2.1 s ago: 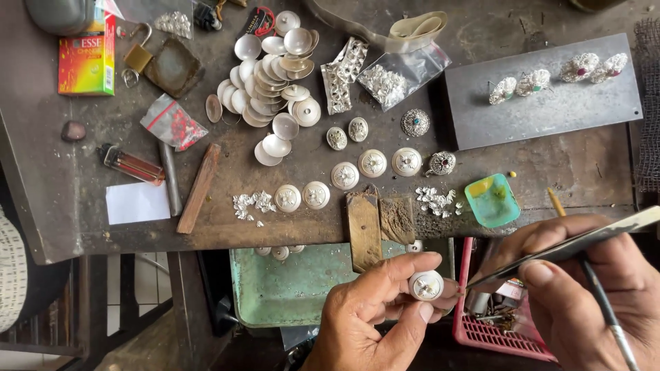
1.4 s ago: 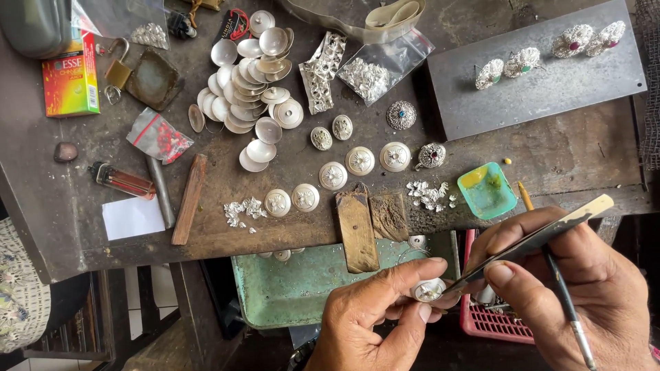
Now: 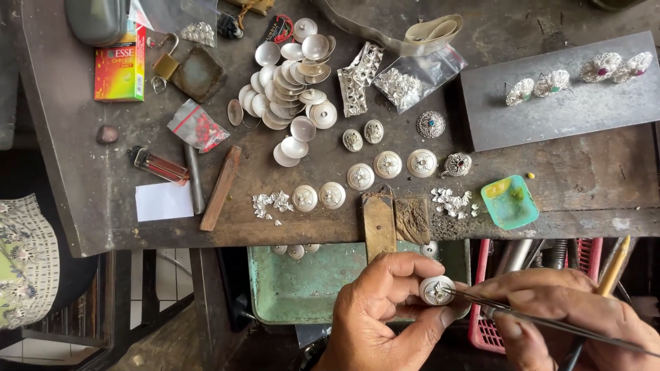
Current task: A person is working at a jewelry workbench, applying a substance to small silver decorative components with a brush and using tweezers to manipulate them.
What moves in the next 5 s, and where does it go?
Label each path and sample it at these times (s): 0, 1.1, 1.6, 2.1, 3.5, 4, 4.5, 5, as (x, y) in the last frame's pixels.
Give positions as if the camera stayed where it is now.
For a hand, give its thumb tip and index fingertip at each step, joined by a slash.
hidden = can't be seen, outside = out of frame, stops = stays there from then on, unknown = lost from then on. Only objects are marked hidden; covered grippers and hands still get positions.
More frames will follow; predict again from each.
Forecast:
silver domed flower ornament: (437, 291) (439, 291) (438, 290) (436, 289) (430, 314) (426, 296) (419, 280) (421, 277)
long metal tweezers: (552, 325) (550, 319) (550, 317) (553, 314) (597, 352) (552, 317) (537, 289) (538, 289)
thin black and yellow paintbrush: (596, 307) (597, 306) (589, 305) (597, 307) outside (566, 341) (550, 311) (549, 310)
left hand: (463, 310)/(440, 271) (455, 311)/(440, 273) (456, 310)/(440, 273) (455, 311)/(438, 272) (451, 335)/(434, 299) (450, 321)/(427, 279) (438, 304)/(419, 264) (441, 300)/(421, 260)
right hand: (512, 312)/(524, 297) (511, 304)/(526, 297) (503, 302)/(521, 299) (513, 304)/(521, 300) (544, 341)/(538, 320) (504, 311)/(490, 298) (496, 287)/(496, 273) (495, 283)/(498, 266)

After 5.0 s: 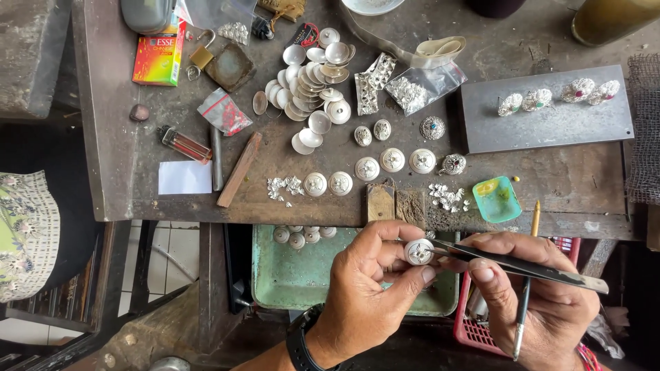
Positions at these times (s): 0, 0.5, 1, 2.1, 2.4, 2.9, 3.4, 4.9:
long metal tweezers: (518, 265) (518, 265) (517, 267) (525, 267) (526, 267) (535, 270) (531, 276) (523, 247)
thin black and yellow paintbrush: (526, 282) (526, 282) (525, 284) (531, 283) (533, 283) (542, 281) (535, 283) (541, 269)
left hand: (435, 272)/(419, 237) (434, 271)/(419, 237) (434, 271)/(419, 238) (429, 270)/(421, 236) (432, 270)/(420, 235) (430, 269)/(422, 235) (431, 270)/(423, 236) (438, 275)/(433, 242)
right hand: (482, 259)/(485, 246) (480, 260)/(488, 247) (479, 262)/(481, 252) (482, 264)/(497, 259) (483, 266)/(497, 258) (491, 262)/(504, 256) (481, 265)/(496, 261) (493, 256)/(494, 245)

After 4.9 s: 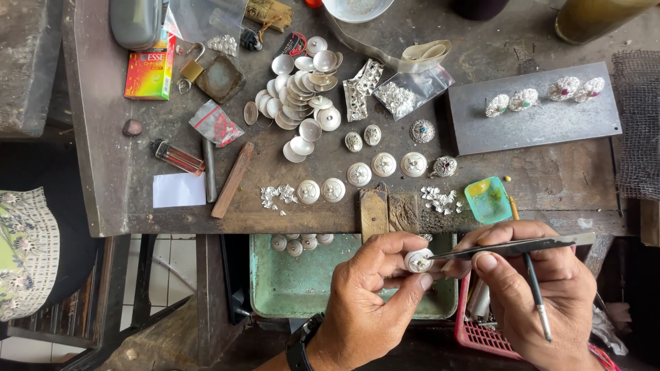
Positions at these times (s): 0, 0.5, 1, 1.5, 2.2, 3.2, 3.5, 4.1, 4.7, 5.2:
silver domed flower ornament: (419, 261) (406, 255) (397, 249) (407, 256) (410, 259) (409, 256) (401, 254) (348, 240) stops
long metal tweezers: (513, 248) (518, 265) (518, 269) (519, 257) (553, 265) (557, 211) stops
thin black and yellow paintbrush: (530, 270) (527, 285) (527, 289) (532, 280) (569, 285) outside outside (457, 288) (443, 289) (443, 288)
black-handled cutting pliers: hidden hidden hidden hidden outside outside outside (426, 287) (416, 291) (413, 291)
left hand: (429, 279)/(423, 246) (421, 274)/(403, 239) (417, 270)/(397, 237) (424, 276)/(403, 240) (432, 278)/(409, 243) (427, 271)/(407, 241) (418, 268)/(398, 239) (368, 259)/(348, 230) stops
right hand: (483, 259)/(484, 247) (478, 275)/(489, 261) (476, 276)/(490, 265) (486, 271)/(490, 257) (523, 271)/(522, 256) outside outside (441, 312)/(448, 329) (431, 313)/(438, 326) (426, 312)/(436, 325)

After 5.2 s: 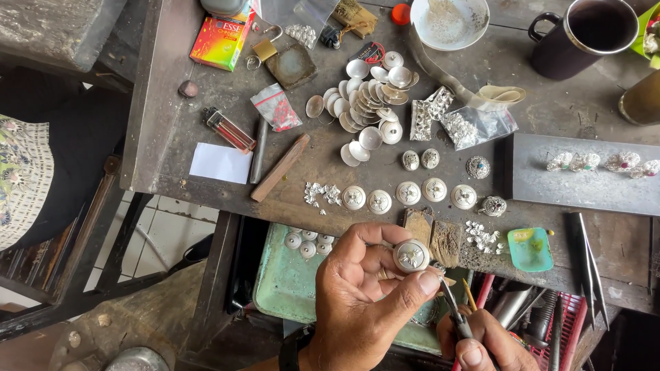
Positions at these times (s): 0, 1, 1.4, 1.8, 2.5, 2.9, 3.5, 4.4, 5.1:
silver domed flower ornament: (411, 256) (412, 256) (410, 254) (410, 255) (409, 256) (410, 256) (410, 256) (436, 278) (458, 301)
thin black and yellow paintbrush: (483, 325) (484, 326) (479, 326) (480, 327) (473, 326) (474, 326) (474, 326) (554, 346) (575, 366)
black-handled cutting pliers: (459, 322) (455, 321) (458, 317) (456, 320) (454, 320) (454, 319) (453, 318) (546, 340) (569, 363)
left hand: (433, 278)/(406, 242) (432, 277)/(407, 240) (432, 276)/(406, 243) (433, 278)/(408, 243) (430, 276)/(405, 242) (430, 275)/(406, 241) (431, 277)/(404, 242) (454, 301)/(434, 265) (473, 323)/(461, 285)
right hand: (465, 346)/(465, 360) (453, 338)/(453, 358) (465, 342)/(442, 354) (461, 346)/(454, 361) (460, 345)/(455, 362) (458, 346)/(458, 362) (457, 344)/(439, 356) (480, 336)/(488, 331) (490, 334)/(513, 338)

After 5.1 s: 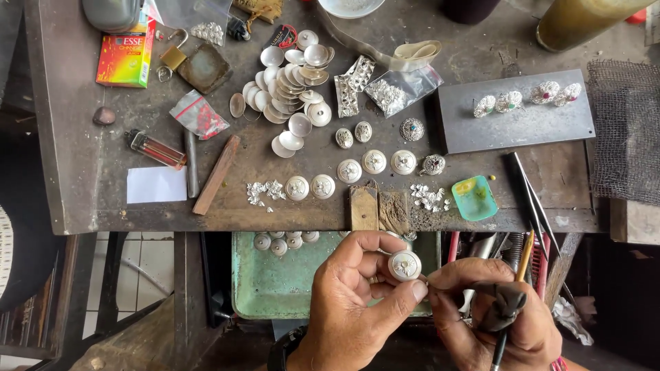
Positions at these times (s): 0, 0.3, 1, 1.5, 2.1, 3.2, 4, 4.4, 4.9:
silver domed flower ornament: (404, 266) (404, 264) (371, 246) (377, 248) (383, 256) (350, 238) (362, 232) stops
long metal tweezers: (535, 204) (535, 204) (535, 204) (535, 204) (535, 204) (452, 275) (437, 271) stops
thin black and yellow paintbrush: (513, 304) (511, 300) (510, 296) outside (625, 230) (468, 275) (456, 272) stops
black-handled cutting pliers: (500, 304) (500, 300) (505, 273) outside (655, 175) stops
left hand: (420, 284)/(405, 250) (421, 284)/(404, 248) (386, 266)/(370, 232) (394, 265)/(375, 235) (401, 277)/(382, 241) (368, 258)/(348, 224) (374, 242)/(359, 218) stops
right hand: (434, 292)/(456, 291) (437, 291)/(468, 293) (433, 280)/(451, 280) outside (558, 224)/(590, 186) (442, 282)/(437, 265) (437, 278)/(431, 261) stops

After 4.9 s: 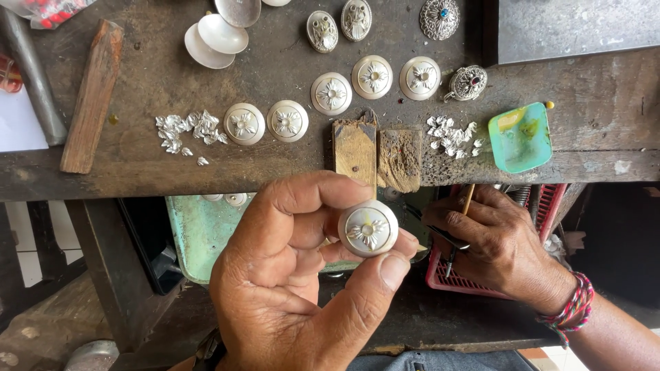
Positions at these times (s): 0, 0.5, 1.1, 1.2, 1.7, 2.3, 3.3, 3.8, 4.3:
silver domed flower ornament: (368, 229) (367, 231) (376, 238) (381, 244) (393, 241) (406, 231) (429, 250) (431, 254) (433, 258)
long metal tweezers: (438, 228) (437, 232) (486, 269) (547, 314) (617, 263) (591, 266) (553, 298) (597, 315) (578, 318)
thin black and yellow paintbrush: (460, 230) (459, 232) (523, 270) (601, 318) outside outside (636, 289) outside outside
left hand: (395, 250)/(360, 198) (394, 255)/(359, 202) (411, 270)/(374, 205) (417, 278)/(381, 211) (423, 275)/(394, 212) (419, 261)/(420, 200) (418, 280)/(456, 215) (425, 282)/(455, 222) (447, 283)/(441, 238)
right hand: (436, 237)/(427, 216) (434, 240)/(425, 217) (469, 275)/(473, 258) (499, 310)/(511, 291) (544, 244)/(591, 236) (538, 244)/(563, 267) (509, 297)/(518, 313) (556, 297)/(565, 320) (544, 290)/(529, 315)

